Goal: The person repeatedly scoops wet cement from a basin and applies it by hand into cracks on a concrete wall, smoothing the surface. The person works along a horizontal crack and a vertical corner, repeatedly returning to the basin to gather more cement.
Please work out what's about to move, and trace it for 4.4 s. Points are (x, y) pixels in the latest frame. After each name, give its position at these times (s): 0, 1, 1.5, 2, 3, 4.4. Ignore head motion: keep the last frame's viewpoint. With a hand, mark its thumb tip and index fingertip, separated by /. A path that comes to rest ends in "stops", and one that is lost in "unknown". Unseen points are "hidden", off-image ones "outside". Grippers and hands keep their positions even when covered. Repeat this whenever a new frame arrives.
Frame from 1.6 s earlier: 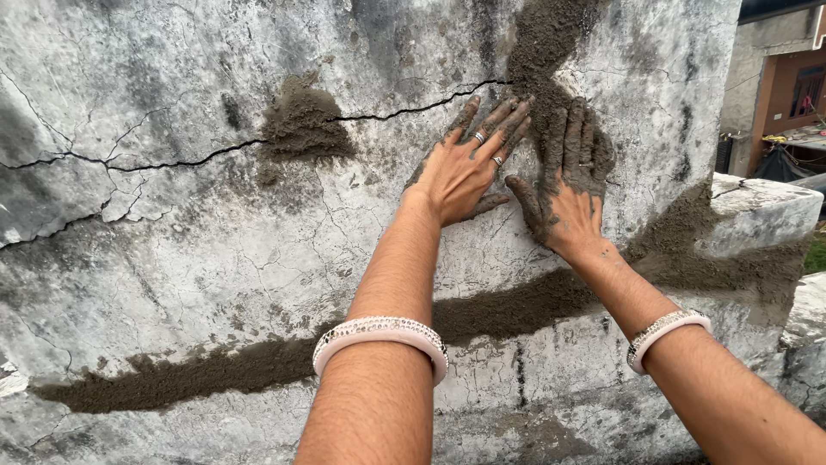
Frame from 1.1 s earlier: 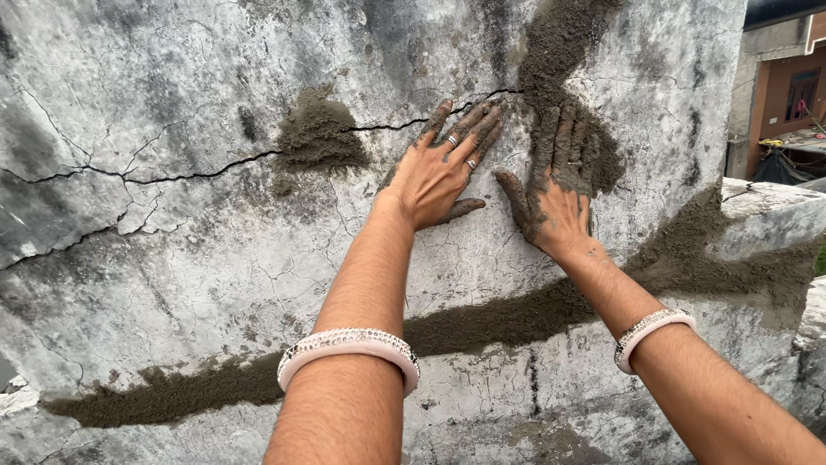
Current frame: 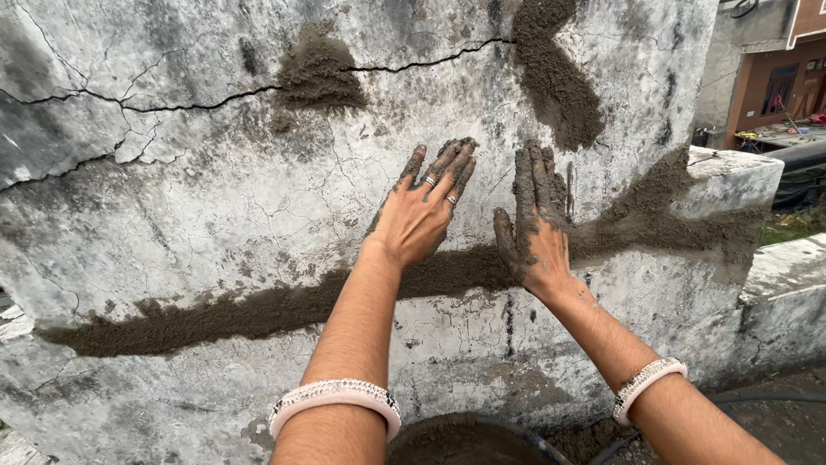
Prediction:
left hand: (437, 208)/(465, 165) (431, 420)/(437, 402) (416, 463)/(420, 442) outside/(415, 461) outside outside
right hand: (505, 246)/(515, 213) (476, 385)/(482, 381) (461, 456)/(451, 423) outside/(448, 449) outside outside

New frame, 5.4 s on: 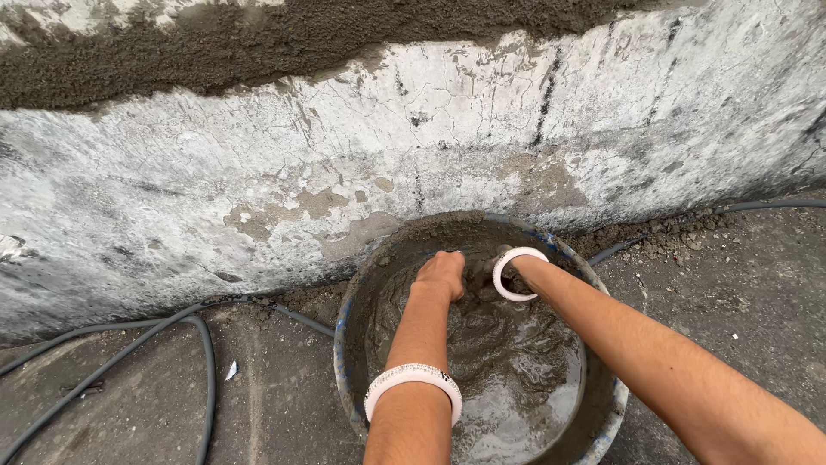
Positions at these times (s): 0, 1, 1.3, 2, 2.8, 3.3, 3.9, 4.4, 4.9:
handful of wet cement: hidden (472, 270) (513, 297) (563, 130) outside outside outside outside outside
left hand: (450, 289)/(456, 272) (444, 291)/(447, 272) (437, 295)/(440, 279) (516, 196)/(513, 183) outside outside outside outside outside
right hand: (501, 288)/(499, 274) (495, 289)/(491, 276) (505, 305)/(500, 292) (562, 152)/(547, 146) outside outside outside outside outside

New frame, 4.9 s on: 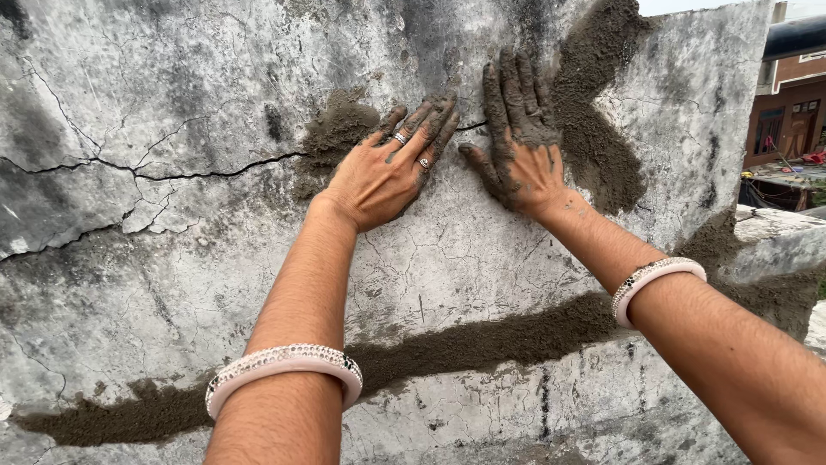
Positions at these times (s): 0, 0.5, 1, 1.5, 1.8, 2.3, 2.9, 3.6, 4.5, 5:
handful of wet cement: (537, 116) (511, 115) (529, 107) (501, 116) (519, 109) (515, 110) (509, 111) (526, 111) (521, 111) (514, 114)
left hand: (408, 169)/(428, 140) (402, 173)/(421, 149) (394, 175)/(413, 152) (409, 169)/(433, 148) (398, 170)/(427, 128) (393, 183)/(430, 137) (397, 192)/(413, 142) (425, 198)/(422, 128) (420, 209)/(448, 164) (443, 226)/(459, 166)
right hand: (514, 181)/(493, 148) (526, 150)/(537, 107) (497, 160)/(482, 123) (528, 153)/(527, 100) (495, 155)/(475, 111) (504, 162)/(474, 121) (450, 171)/(423, 145) (493, 153)/(471, 108) (491, 177)/(468, 145) (494, 174)/(476, 145)

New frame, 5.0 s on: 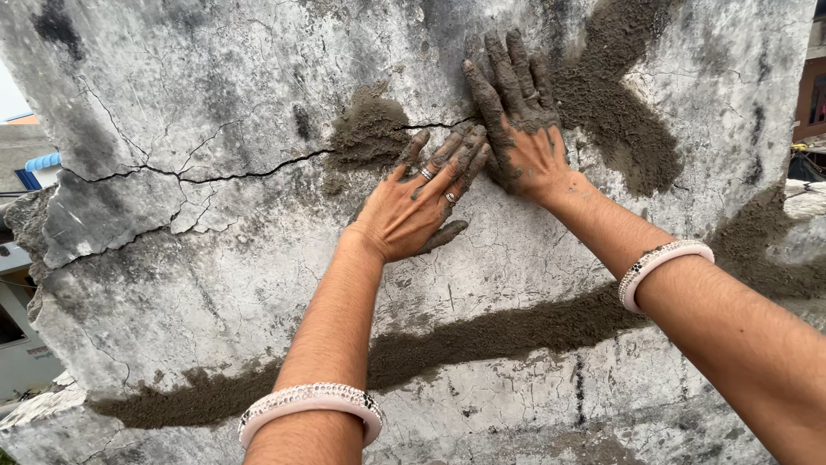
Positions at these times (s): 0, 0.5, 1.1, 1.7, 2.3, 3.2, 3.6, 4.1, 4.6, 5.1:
left hand: (467, 219)/(482, 159) (441, 245)/(460, 189) (495, 352)/(512, 298) (516, 427)/(513, 375) outside outside outside outside outside outside
right hand: (522, 164)/(503, 135) (490, 140)/(486, 117) (572, 314)/(568, 307) (536, 347)/(529, 346) (503, 456)/(505, 428) outside outside outside outside outside

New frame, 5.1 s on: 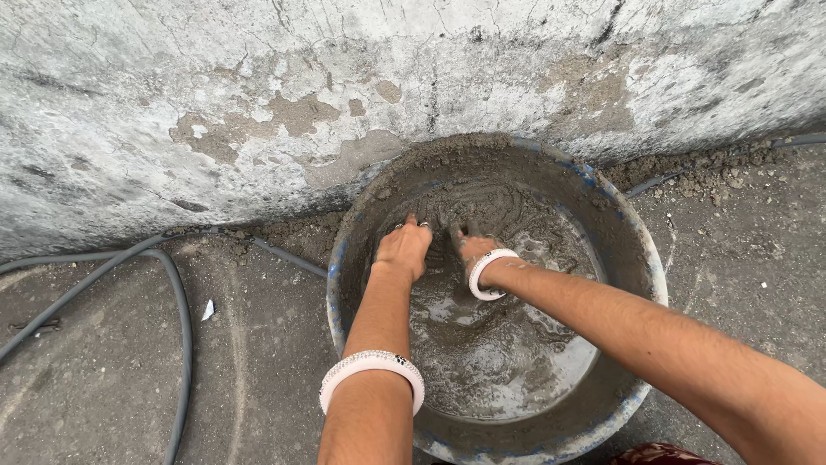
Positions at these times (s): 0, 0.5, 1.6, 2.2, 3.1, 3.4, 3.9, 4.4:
handful of wet cement: hidden hidden (534, 255) (544, 254) (560, 277) (592, 192) hidden hidden
left hand: (408, 261)/(415, 241) (423, 276)/(429, 263) (451, 255)/(465, 236) (459, 261)/(488, 201) (482, 285)/(521, 225) (532, 209)/(602, 154) unknown
right hand: (472, 282)/(458, 228) (456, 295)/(452, 284) (523, 250)/(525, 239) (536, 248)/(539, 236) (551, 278)/(550, 266) (587, 208)/(580, 198) unknown

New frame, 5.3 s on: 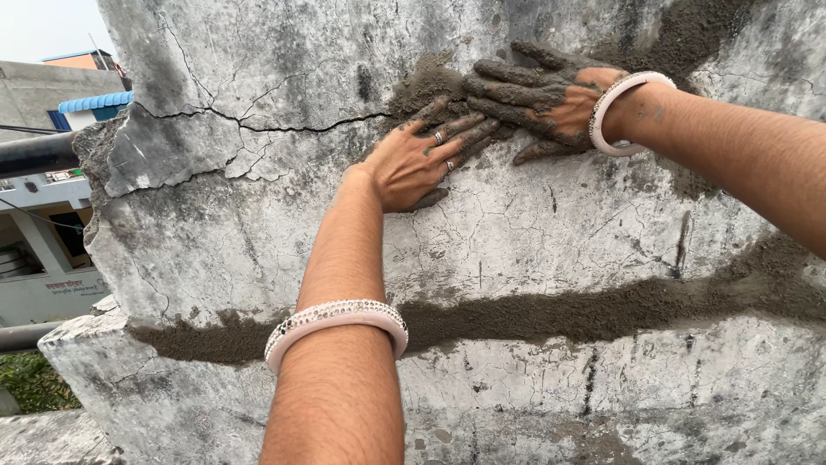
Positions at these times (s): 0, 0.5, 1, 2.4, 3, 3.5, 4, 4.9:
handful of wet cement: (506, 103) (505, 97) (521, 91) (512, 107) (510, 108) (511, 110) (507, 106) (506, 105)
left hand: (427, 176)/(436, 163) (441, 185)/(458, 170) (438, 170)/(455, 158) (418, 172)/(421, 159) (410, 194)/(417, 179) (415, 184)/(428, 163) (416, 192)/(430, 175) (432, 186)/(449, 166)
right hand: (629, 105)/(570, 120) (601, 129)/(550, 115) (696, 136)/(615, 146) (578, 161)/(539, 145) (622, 162)/(567, 168) (619, 161)/(571, 162) (602, 177)/(575, 155) (598, 145)/(542, 138)

